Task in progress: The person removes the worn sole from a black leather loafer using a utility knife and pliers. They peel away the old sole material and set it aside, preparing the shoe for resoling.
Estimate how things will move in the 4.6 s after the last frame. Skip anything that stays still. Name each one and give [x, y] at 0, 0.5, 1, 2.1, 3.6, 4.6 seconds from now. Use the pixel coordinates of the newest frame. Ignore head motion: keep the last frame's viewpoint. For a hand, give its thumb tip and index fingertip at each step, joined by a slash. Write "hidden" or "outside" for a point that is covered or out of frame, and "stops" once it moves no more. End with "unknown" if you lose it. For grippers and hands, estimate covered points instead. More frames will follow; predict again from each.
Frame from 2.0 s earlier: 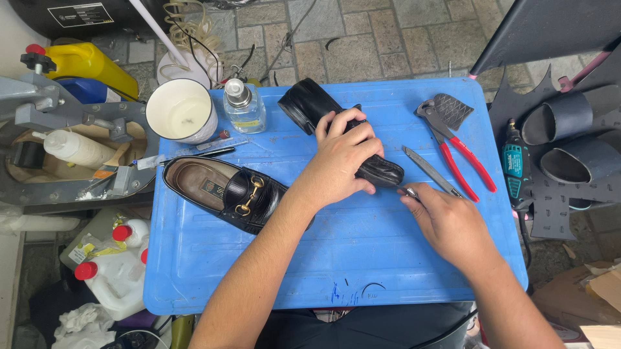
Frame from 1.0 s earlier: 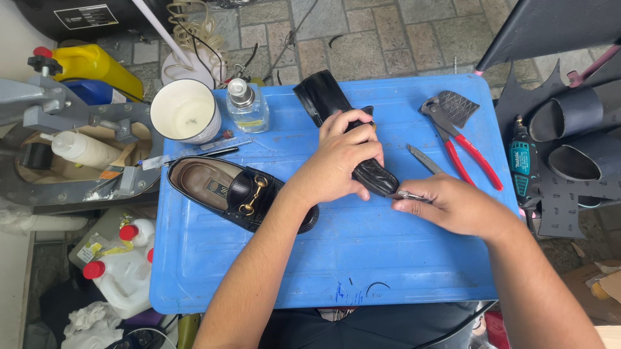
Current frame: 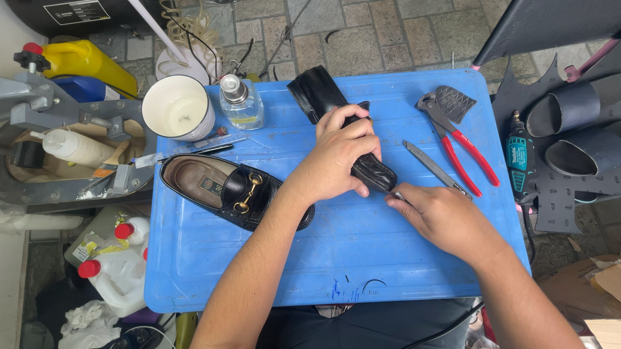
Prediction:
black and red folding utility knife: [422, 209] [424, 211] [424, 213] [427, 211] [429, 209] [443, 202]
right hand: [391, 208]/[399, 201] [396, 207]/[400, 198] [394, 206]/[400, 195] [394, 206]/[402, 202] [394, 206]/[404, 202] [405, 205]/[405, 201]

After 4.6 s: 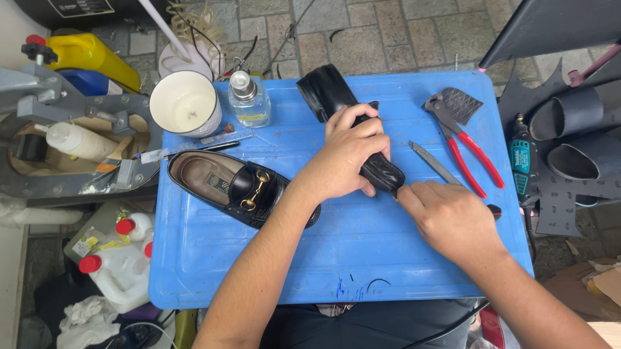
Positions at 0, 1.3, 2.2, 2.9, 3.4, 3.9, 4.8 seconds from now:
black leather loafer with gold buckle: [349, 129] [358, 129] [316, 203] [298, 282] [180, 260] [171, 258] [170, 255]
black and red folding utility knife: [449, 204] [470, 201] [445, 201] stops
red-handled end-cutting pliers: [459, 138] [459, 138] [459, 138] [478, 145] [337, 286] [307, 294] [308, 285]
left hand: [372, 198]/[383, 163] [367, 168]/[391, 130] [369, 219]/[369, 178] [348, 283]/[333, 248] [220, 283]/[223, 251] [230, 282]/[217, 247] [230, 281]/[218, 246]
right hand: [411, 205]/[412, 201] [410, 183]/[429, 179] [410, 181]/[422, 173] [473, 146]/[483, 142] [342, 293]/[335, 280] [331, 312]/[300, 286] [314, 295]/[297, 281]

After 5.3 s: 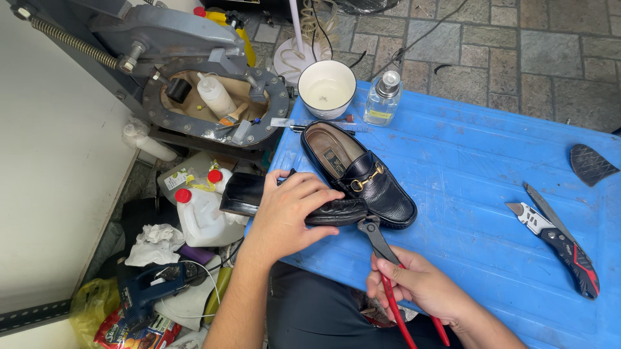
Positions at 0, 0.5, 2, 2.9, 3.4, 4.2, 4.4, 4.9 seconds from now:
red-handled end-cutting pliers: [390, 268] [391, 263] [396, 276] [392, 276] [395, 263] [448, 246] [439, 240] [429, 256]
left hand: [337, 235]/[340, 195] [325, 232]/[312, 188] [318, 240]/[337, 215] [317, 240]/[339, 217] [360, 291]/[379, 207] [391, 258]/[403, 269] [403, 243]/[417, 266] [403, 256]/[414, 287]
right hand: [380, 258]/[374, 269] [377, 256]/[377, 267] [420, 292]/[374, 242] [398, 287]/[369, 243] [409, 275]/[378, 232] [461, 272]/[428, 217] [432, 256]/[425, 201] [429, 278]/[430, 210]

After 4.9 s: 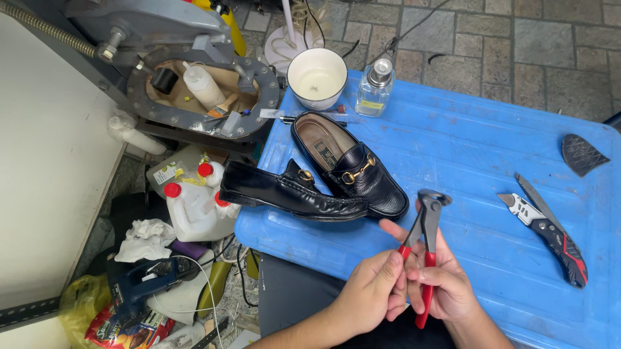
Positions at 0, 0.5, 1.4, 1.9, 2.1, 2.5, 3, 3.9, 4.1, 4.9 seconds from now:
black leather loafer with gold buckle: [293, 194] [293, 194] [294, 196] [293, 197] [291, 198] [301, 207] [316, 222] [322, 229] [332, 231] [429, 209]
black leather loafer with gold buckle: [350, 167] [350, 167] [350, 167] [350, 167] [350, 167] [350, 167] [350, 167] [350, 167] [350, 167] [320, 173]
red-handled end-cutting pliers: [420, 249] [409, 266] [400, 268] [399, 266] [397, 265] [404, 257] [402, 254] [386, 253] [400, 258] [499, 249]
left hand: [395, 249]/[406, 280] [353, 253]/[331, 228] [336, 234]/[347, 200] [336, 234]/[347, 201] [337, 232]/[348, 197] [337, 230]/[316, 191] [365, 235]/[327, 214] [374, 223]/[357, 181] [409, 207]/[412, 181] [346, 173]/[315, 144]
right hand: [421, 271]/[421, 203] [420, 284]/[393, 224] [405, 283]/[382, 232] [392, 270]/[382, 225] [388, 258]/[379, 219] [398, 250]/[393, 207] [398, 247]/[405, 206] [379, 243]/[402, 209] [394, 248]/[412, 211] [500, 239]/[520, 201]

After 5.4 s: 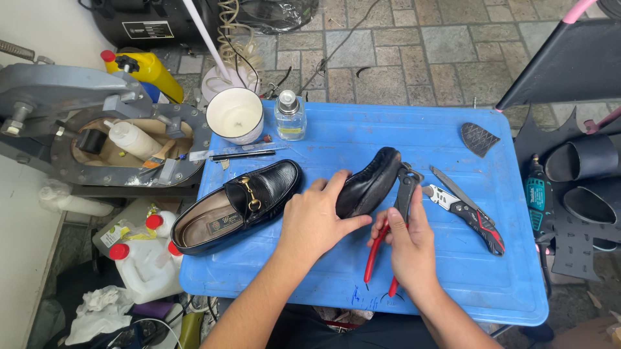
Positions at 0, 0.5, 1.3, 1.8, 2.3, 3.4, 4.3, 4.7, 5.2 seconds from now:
black leather loafer with gold buckle: [344, 208] [334, 213] [338, 231] [334, 225] [335, 226] [330, 229] [335, 237] [326, 235] [326, 235]
red-handled end-cutting pliers: [396, 221] [380, 204] [391, 205] [413, 211] [411, 201] [397, 204] stops
left hand: [370, 222]/[346, 173] [354, 217]/[339, 193] [376, 178]/[371, 155] [365, 165]/[364, 160] [366, 171]/[360, 158] [358, 165]/[353, 162] [368, 219]/[331, 157] [357, 240]/[353, 163] [363, 221]/[354, 161]
right hand: [393, 213]/[413, 180] [376, 206]/[402, 172] [388, 209]/[398, 170] [419, 230]/[401, 184] [411, 197]/[413, 169] [365, 169]/[369, 169] [357, 175]/[363, 162] [363, 208]/[376, 184] [360, 206]/[377, 205]

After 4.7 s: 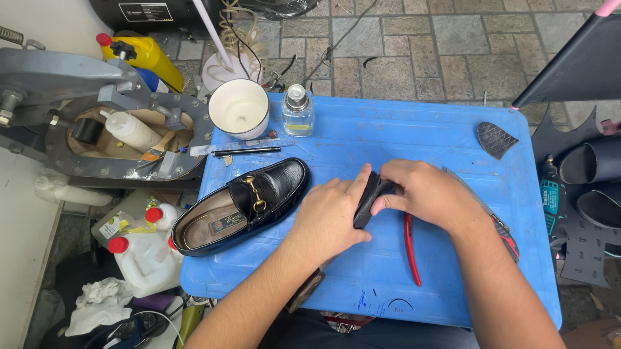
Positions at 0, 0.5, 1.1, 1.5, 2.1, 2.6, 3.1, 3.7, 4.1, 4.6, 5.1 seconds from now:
black leather loafer with gold buckle: [335, 238] [334, 238] [335, 241] [335, 243] [336, 251] [335, 244] [337, 239] stops
red-handled end-cutting pliers: [412, 221] [412, 221] [412, 221] [412, 221] [412, 221] [434, 225] [447, 218] [433, 191] [430, 190] [432, 200] [440, 201]
left hand: [366, 243]/[365, 164] [373, 225]/[365, 161] [373, 231]/[369, 160] [375, 234]/[374, 164] [375, 232]/[381, 185] [371, 217]/[378, 184] [369, 211]/[378, 186] [370, 207]/[375, 179] [367, 205]/[373, 177] [368, 205]/[376, 175] [373, 206]/[377, 159]
right hand: [373, 211]/[387, 186] [371, 209]/[388, 208] [371, 218]/[386, 192] [375, 212]/[392, 209] [371, 211]/[384, 190] [422, 235]/[436, 205] [440, 219]/[409, 188] [431, 190]/[396, 161] [433, 191]/[392, 160] [423, 196]/[390, 165] [427, 201]/[384, 169]

